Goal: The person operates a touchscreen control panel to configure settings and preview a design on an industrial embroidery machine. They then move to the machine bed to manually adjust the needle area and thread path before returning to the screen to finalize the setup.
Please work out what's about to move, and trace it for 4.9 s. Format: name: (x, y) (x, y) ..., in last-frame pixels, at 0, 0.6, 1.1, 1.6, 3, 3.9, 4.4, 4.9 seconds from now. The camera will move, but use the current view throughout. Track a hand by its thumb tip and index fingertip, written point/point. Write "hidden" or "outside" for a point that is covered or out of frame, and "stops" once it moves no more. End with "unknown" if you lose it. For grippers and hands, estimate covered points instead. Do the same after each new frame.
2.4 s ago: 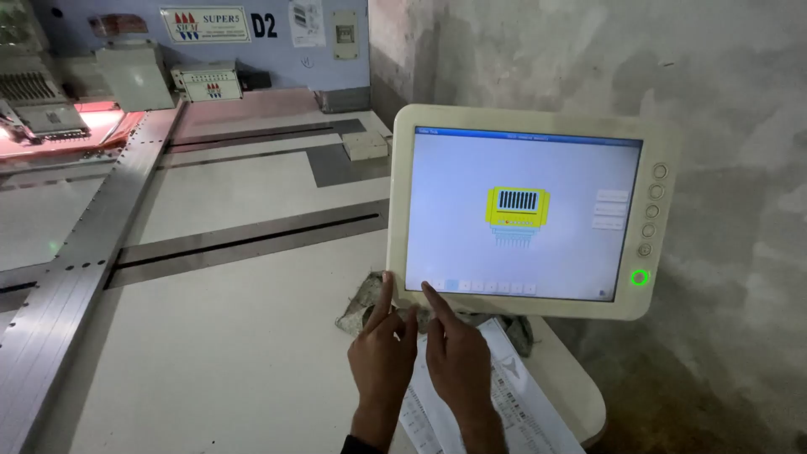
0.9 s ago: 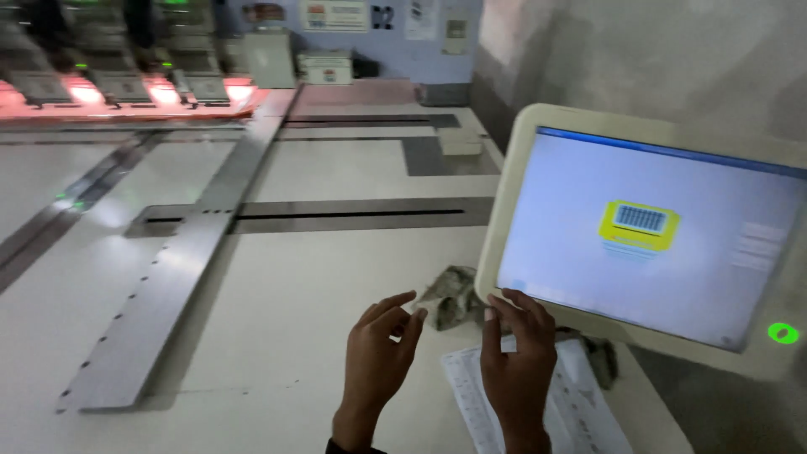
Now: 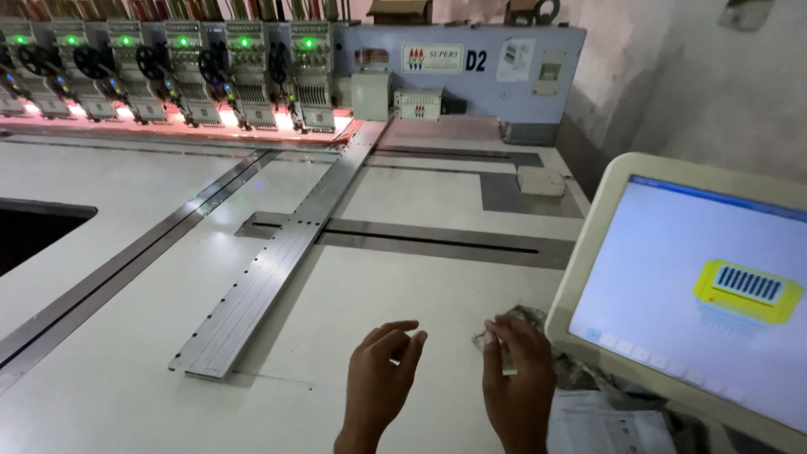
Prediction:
left hand: (421, 336)/(408, 368) (567, 370)/(533, 317) (568, 363)/(537, 306) (576, 365)/(539, 307) (576, 362)/(537, 306) (583, 364)/(534, 306) stops
right hand: (491, 336)/(487, 323) (687, 380)/(685, 364) outside (637, 401)/(632, 369) outside outside (723, 366)/(758, 326) (720, 416)/(720, 384)

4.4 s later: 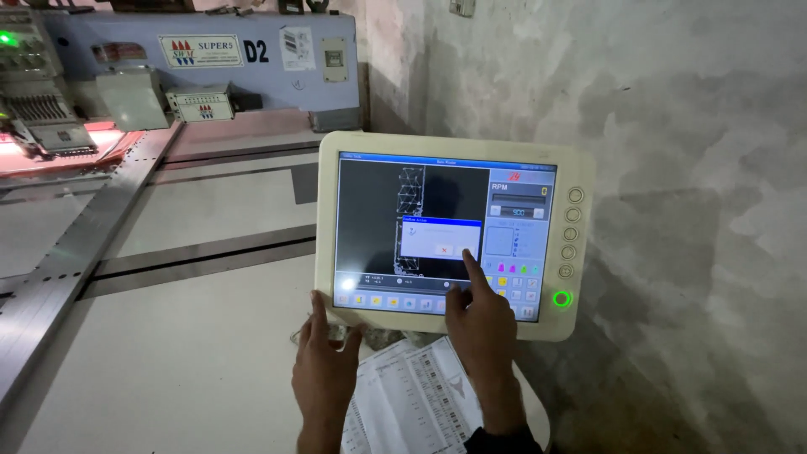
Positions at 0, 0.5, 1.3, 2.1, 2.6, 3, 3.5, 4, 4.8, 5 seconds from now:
right hand: (451, 289)/(468, 249) (455, 329)/(455, 303) (447, 328)/(448, 306) (453, 213)/(459, 187) (487, 290)/(486, 268) (522, 306)/(519, 285) (461, 299)/(469, 269) (460, 288)/(473, 256) (460, 281)/(471, 250) (462, 286)/(466, 265)

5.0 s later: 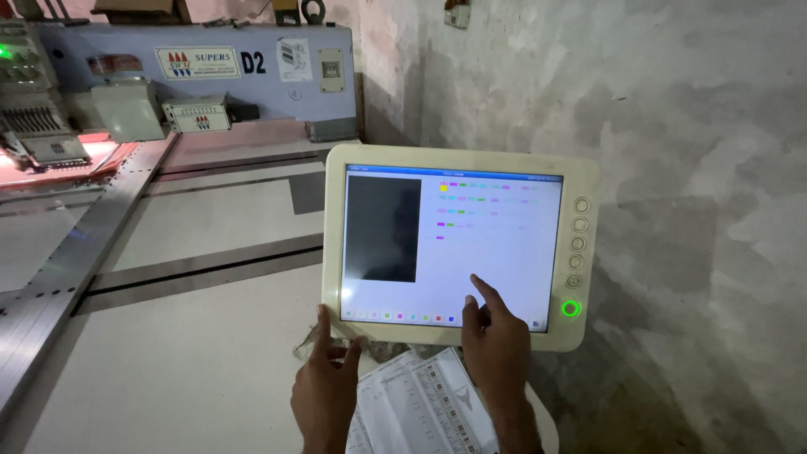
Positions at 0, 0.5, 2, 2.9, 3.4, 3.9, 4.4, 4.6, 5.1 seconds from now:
left hand: (360, 340)/(320, 306) (363, 341)/(321, 306) (380, 341)/(332, 309) (380, 343)/(330, 309) stops
right hand: (470, 300)/(473, 278) (471, 336)/(467, 315) (492, 345)/(485, 334) (490, 350)/(484, 341) (486, 353)/(479, 341) stops

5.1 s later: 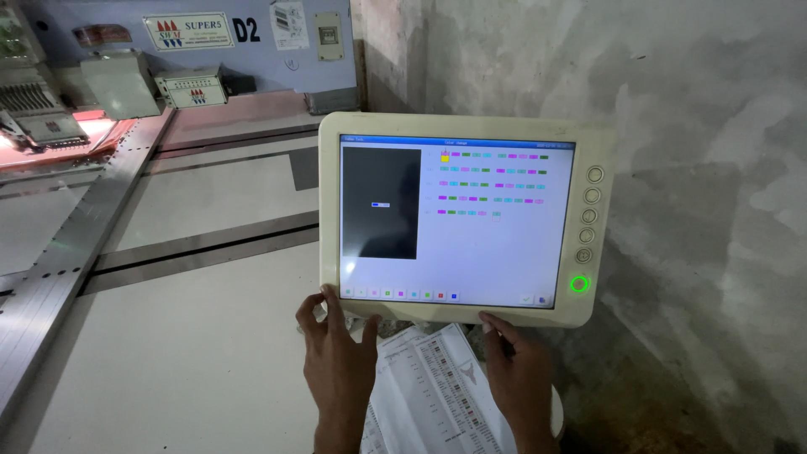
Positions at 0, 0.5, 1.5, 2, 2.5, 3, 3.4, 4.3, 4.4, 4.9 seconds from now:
right hand: (488, 330)/(481, 316) (485, 329)/(479, 316) (443, 344)/(438, 314) (516, 335)/(523, 306) (431, 342)/(441, 292) (519, 327)/(522, 298) (523, 332)/(524, 306) (542, 325)/(548, 301) (538, 330)/(542, 302) (530, 333)/(535, 307)

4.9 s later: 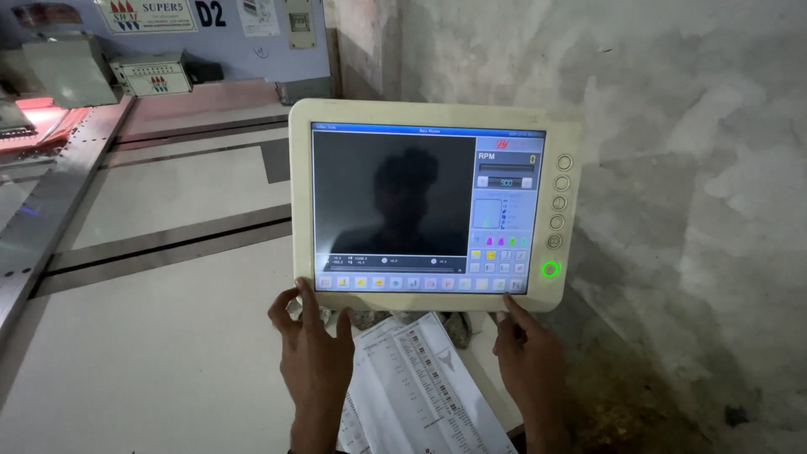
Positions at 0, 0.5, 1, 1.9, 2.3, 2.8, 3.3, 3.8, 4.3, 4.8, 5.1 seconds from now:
right hand: (503, 318)/(508, 293) (500, 319)/(508, 292) (495, 318)/(508, 291) (491, 320)/(506, 292) (489, 319)/(499, 293) (490, 320)/(501, 293) (491, 321)/(501, 294) (491, 321)/(500, 294) (460, 319)/(472, 287) (412, 300)/(426, 258) (467, 287)/(484, 252)

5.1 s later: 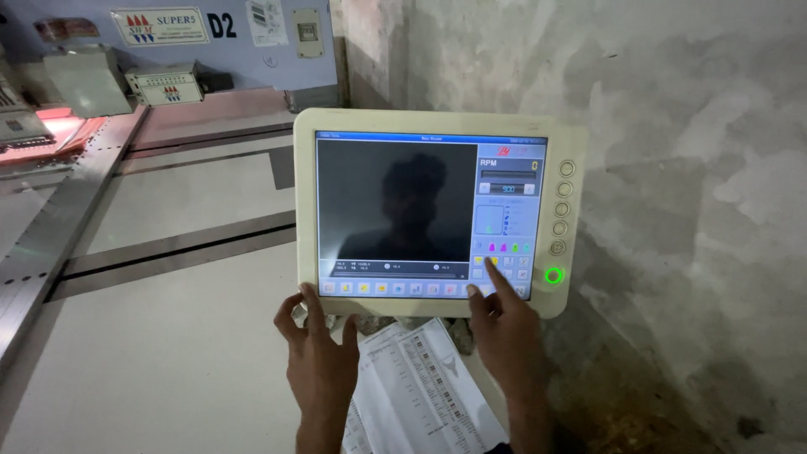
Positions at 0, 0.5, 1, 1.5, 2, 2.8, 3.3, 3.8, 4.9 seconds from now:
right hand: (471, 292)/(488, 257) (444, 315)/(442, 295) (417, 326)/(422, 292) (436, 322)/(437, 295) (469, 321)/(474, 295) (469, 324)/(470, 297) (517, 325)/(519, 297) (448, 280)/(458, 245) (492, 299)/(495, 290)

